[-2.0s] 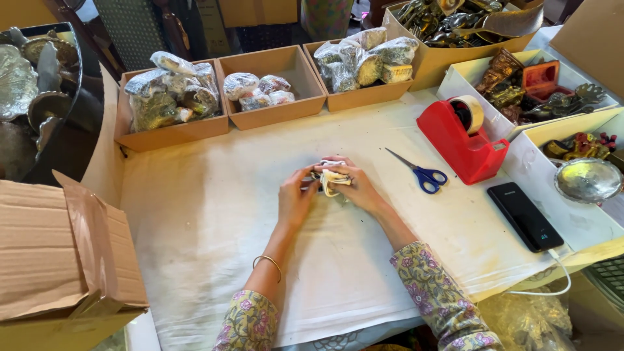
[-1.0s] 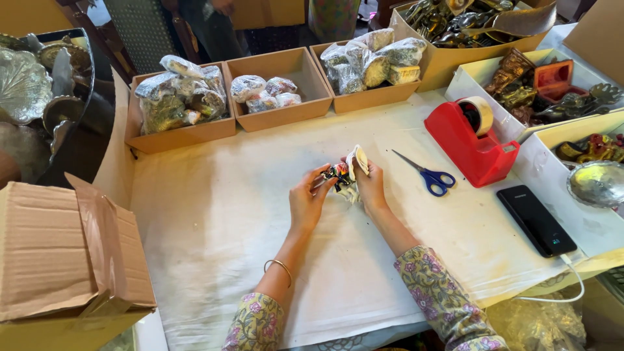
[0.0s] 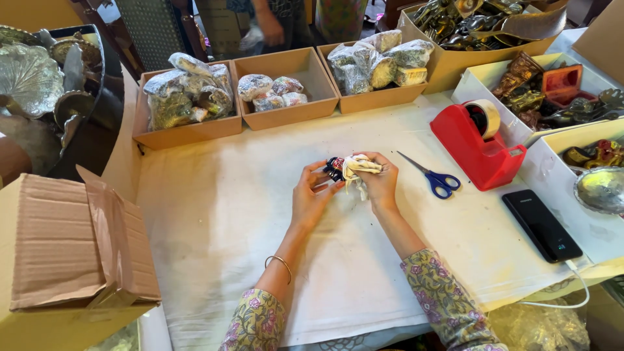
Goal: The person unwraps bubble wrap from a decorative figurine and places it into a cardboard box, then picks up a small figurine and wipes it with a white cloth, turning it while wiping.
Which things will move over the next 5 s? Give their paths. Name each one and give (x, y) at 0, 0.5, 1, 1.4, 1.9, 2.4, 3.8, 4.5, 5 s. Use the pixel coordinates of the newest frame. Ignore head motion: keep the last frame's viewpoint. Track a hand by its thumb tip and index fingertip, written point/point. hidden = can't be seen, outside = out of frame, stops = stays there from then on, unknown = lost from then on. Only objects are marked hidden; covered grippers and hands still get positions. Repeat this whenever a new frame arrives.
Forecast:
small black and red painted figurine: (335, 168) (345, 174) (338, 169) (343, 166) (336, 164) (338, 166) (347, 178) (333, 178) (327, 174)
white wiping cloth: (358, 172) (359, 173) (360, 168) (356, 173) (354, 177) (352, 177) (362, 175) (356, 176) (342, 188)
left hand: (342, 184)/(325, 162) (353, 190)/(343, 164) (330, 175)/(324, 169) (343, 185)/(338, 168) (339, 179)/(326, 162) (341, 184)/(321, 154) (344, 184)/(334, 175) (335, 179)/(322, 160) (319, 171)/(319, 165)
right hand: (352, 167)/(355, 156) (354, 162)/(349, 154) (360, 166)/(356, 154) (353, 167)/(353, 150) (352, 166)/(344, 153) (346, 167)/(342, 151) (359, 164)/(357, 155) (351, 172)/(350, 156) (333, 182)/(333, 168)

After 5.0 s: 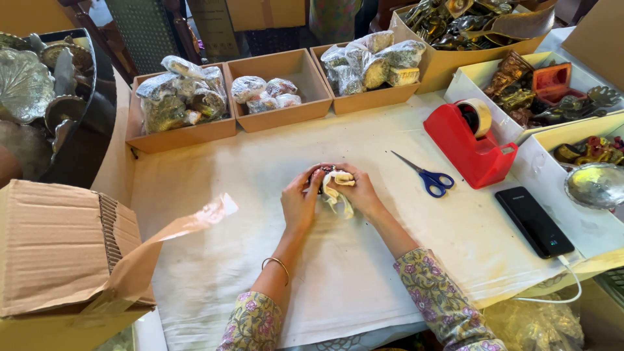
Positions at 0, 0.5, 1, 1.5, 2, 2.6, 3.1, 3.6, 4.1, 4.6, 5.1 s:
white wiping cloth: (337, 189) (347, 167) (344, 181) stops
strip of brown packing tape: (161, 237) (161, 237) (152, 224) (142, 211) (109, 207) (110, 211) (111, 232) (96, 242) (104, 248) (125, 248) (125, 248)
left hand: (315, 172)/(315, 166) (378, 223)/(354, 168) (248, 158)/(197, 122) (150, 210)/(143, 151) (100, 210)/(86, 156) (110, 188)/(94, 159) (96, 200)/(94, 191) (99, 193)/(57, 203) (113, 209)/(59, 216) (95, 181)/(55, 164) (112, 243)/(90, 201)
right hand: (329, 183)/(328, 170) (341, 171)/(342, 161) (338, 169)/(339, 162) (338, 171)/(340, 166) stops

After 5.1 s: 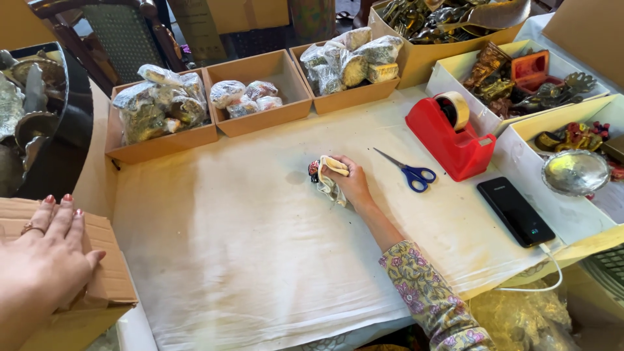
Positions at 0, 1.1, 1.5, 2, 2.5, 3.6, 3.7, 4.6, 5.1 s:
small black and red painted figurine: (314, 171) (317, 164) (325, 175) (323, 165) (322, 161) (322, 167) (323, 171) (309, 169) (314, 170)
white wiping cloth: (331, 177) (335, 172) (340, 166) (337, 169) (339, 170) (341, 167) (340, 169) (344, 161) (338, 155)
left hand: (98, 252)/(73, 212) (318, 165)/(314, 157) (332, 174)/(318, 149) (327, 169)/(320, 154) (314, 165)/(315, 158) (324, 172)/(317, 152) (331, 176)/(319, 149) (314, 174)/(307, 161) (320, 177)/(302, 155)
right hand: (323, 169)/(324, 161) (328, 167)/(327, 148) (337, 161)/(338, 145) (332, 164)/(334, 143) (333, 160)/(335, 147) (345, 154)/(335, 153) (337, 159)/(331, 151) (344, 166)/(343, 155) (341, 162)/(345, 127)

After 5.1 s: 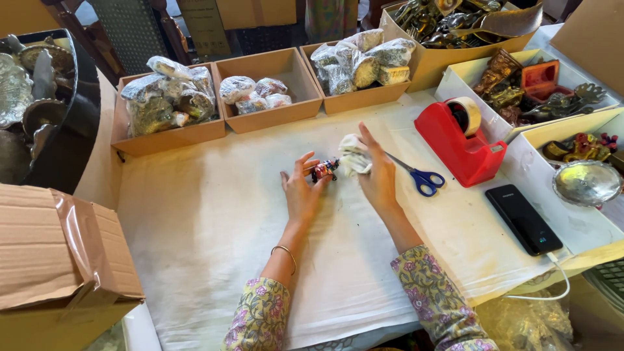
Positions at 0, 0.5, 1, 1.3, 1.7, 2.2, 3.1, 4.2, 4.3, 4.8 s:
white wiping cloth: (352, 156) (333, 184) (336, 172) (338, 180) (343, 169) (341, 182) (330, 174) (340, 176) (347, 174) (340, 180)
left hand: (330, 177)/(313, 154) (320, 183)/(321, 157) (330, 180)/(322, 159) (326, 182)/(321, 155) (324, 187)/(328, 157) (314, 163)/(309, 149) (314, 164)/(314, 159) (319, 167)/(322, 160) (319, 166)/(323, 159) (313, 165)/(315, 155)
right hand: (355, 163)/(361, 127) (331, 189)/(326, 181) (336, 177)/(329, 168) (336, 183)/(333, 176) (332, 170)/(338, 155) (327, 180)/(321, 161) (325, 180)/(326, 169) (335, 160)/(331, 157) (345, 154)/(338, 153) (327, 167)/(329, 156)

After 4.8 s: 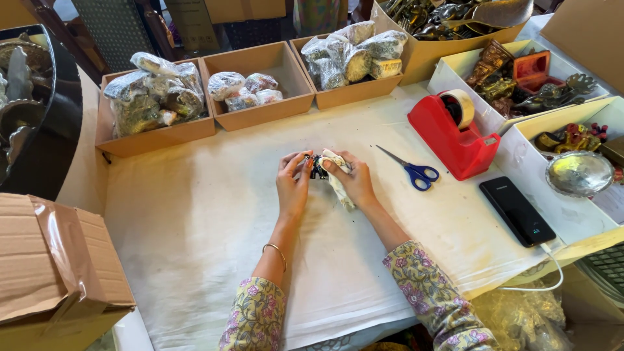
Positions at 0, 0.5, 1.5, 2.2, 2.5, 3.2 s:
white wiping cloth: (337, 177) (343, 175) (344, 179) (359, 164) (398, 143) (386, 122)
left hand: (309, 162)/(311, 152) (333, 173)/(326, 153) (335, 174)/(320, 147) (330, 170)/(314, 152) (324, 169)/(303, 148) (324, 180)/(315, 163)
right hand: (324, 164)/(326, 153) (338, 154)/(335, 152) (334, 159)/(331, 151) (377, 140)/(379, 145) (405, 129)/(409, 128) (327, 181)/(325, 156)

